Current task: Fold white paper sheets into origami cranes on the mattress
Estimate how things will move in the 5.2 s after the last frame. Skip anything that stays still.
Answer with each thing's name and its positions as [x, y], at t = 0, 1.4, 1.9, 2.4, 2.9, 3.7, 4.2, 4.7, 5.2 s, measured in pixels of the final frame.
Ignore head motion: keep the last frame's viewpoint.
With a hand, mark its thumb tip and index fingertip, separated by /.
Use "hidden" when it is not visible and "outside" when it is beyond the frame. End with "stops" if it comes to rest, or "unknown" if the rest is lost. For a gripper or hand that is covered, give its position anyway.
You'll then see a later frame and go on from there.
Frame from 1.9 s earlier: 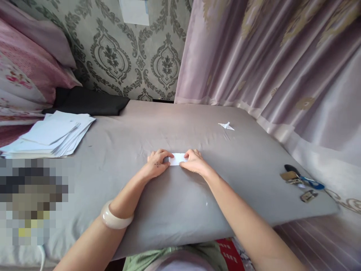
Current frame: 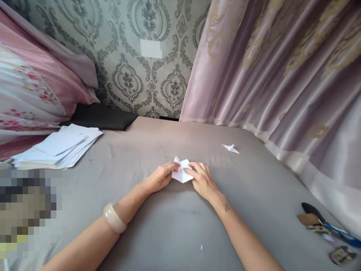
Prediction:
left hand: [169, 174]/[180, 173] [172, 168]/[168, 175] [172, 167]/[168, 175] [172, 167]/[168, 175] [173, 167]/[173, 168] [168, 172]/[173, 167] [167, 172]/[173, 168] [167, 172]/[173, 168] [173, 178]/[180, 176]
right hand: [196, 176]/[183, 171] [190, 170]/[193, 178] [190, 170]/[192, 178] [191, 170]/[192, 177] [189, 172]/[182, 172] [172, 173]/[185, 166] unknown

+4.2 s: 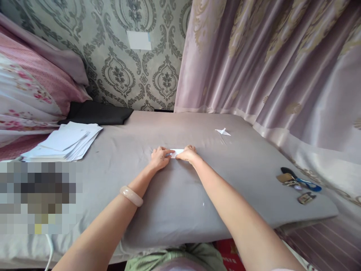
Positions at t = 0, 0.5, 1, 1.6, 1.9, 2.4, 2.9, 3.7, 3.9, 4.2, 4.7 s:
small white paper square: [177, 154] [180, 154] [182, 151] [181, 153] [181, 153] [182, 151] [182, 153] [182, 151] [182, 149] stops
left hand: [169, 155]/[174, 152] [169, 155]/[174, 152] [175, 159]/[181, 158] [167, 162]/[176, 154] [159, 156]/[167, 150] [179, 165]/[184, 155] [172, 156]/[170, 151] [180, 152]/[179, 151] [179, 151]/[178, 152] [179, 151]/[179, 151] [184, 154]/[180, 151]

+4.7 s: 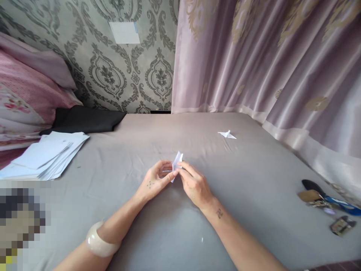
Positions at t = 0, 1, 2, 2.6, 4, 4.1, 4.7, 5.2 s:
small white paper square: [177, 163] [169, 163] [171, 163] [171, 163] [176, 157] [177, 154] [168, 159] [168, 158]
left hand: [176, 171]/[173, 164] [163, 167]/[164, 163] [171, 177]/[171, 171] [168, 176]/[175, 175] [179, 182]/[173, 191] [176, 177]/[170, 190] [167, 165]/[172, 164] [165, 163]/[170, 161]
right hand: [183, 172]/[174, 171] [184, 173]/[176, 169] [184, 172]/[178, 168] [190, 175]/[181, 170] [189, 162]/[193, 158] [191, 161]/[194, 157] [182, 167]/[184, 166] [185, 168]/[187, 162]

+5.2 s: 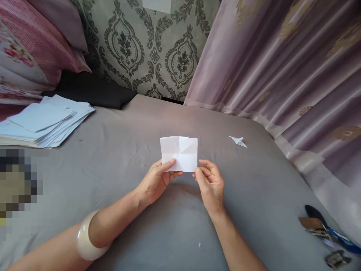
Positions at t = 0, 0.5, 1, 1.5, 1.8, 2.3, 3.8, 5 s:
small white paper square: [179, 154] [179, 162] [179, 170] [177, 169] [184, 166] [186, 168] [185, 168] [179, 173]
left hand: [177, 159]/[182, 157] [176, 157]/[177, 156] [179, 161]/[184, 161] [179, 164]/[182, 162] [182, 167]/[189, 167] [186, 172]/[192, 171] [186, 170]/[187, 169] [178, 166]/[182, 173]
right hand: [197, 169]/[199, 163] [200, 169]/[198, 165] [192, 176]/[188, 165] [190, 180]/[177, 171] [189, 174]/[187, 174] [193, 169]/[194, 170] [189, 171]/[186, 169] [189, 179]/[178, 169]

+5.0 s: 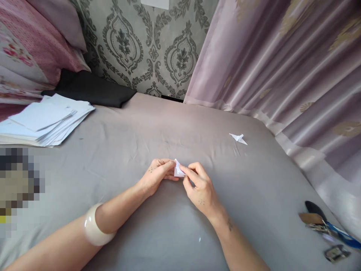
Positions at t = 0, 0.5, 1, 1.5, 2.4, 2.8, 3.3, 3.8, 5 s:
small white paper square: [179, 170] [179, 170] [182, 171] [181, 174] [182, 167] [182, 165] [186, 165] [184, 163] [181, 166]
left hand: [178, 163]/[182, 170] [180, 163]/[183, 169] [183, 161]/[184, 171] [184, 165]/[185, 172] [180, 156]/[183, 166] [181, 160]/[184, 158] [183, 162]/[188, 163] [179, 156]/[187, 162] [172, 149]/[183, 157]
right hand: [189, 176]/[178, 166] [189, 176]/[177, 165] [190, 168]/[184, 168] [184, 171]/[180, 173] [188, 166]/[185, 164] [185, 174]/[182, 164] [191, 165]/[194, 163] [191, 170]/[186, 170] [182, 177]/[181, 165]

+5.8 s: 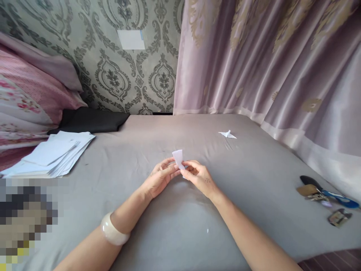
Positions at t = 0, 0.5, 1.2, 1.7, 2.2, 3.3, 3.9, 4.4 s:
small white paper square: [179, 160] [185, 166] [184, 166] [179, 162] [177, 162] [175, 157] stops
left hand: [179, 165]/[179, 160] [182, 167]/[183, 165] [173, 162]/[173, 165] [169, 162]/[167, 158] [167, 163]/[170, 161] [172, 166]/[176, 167] [179, 169]/[180, 172] [179, 166]/[180, 169]
right hand: [182, 170]/[181, 165] [181, 168]/[184, 165] [193, 163]/[193, 170] [190, 162]/[189, 159] [190, 165]/[181, 161] [193, 162]/[181, 156] [193, 168]/[183, 163] [192, 172]/[185, 169]

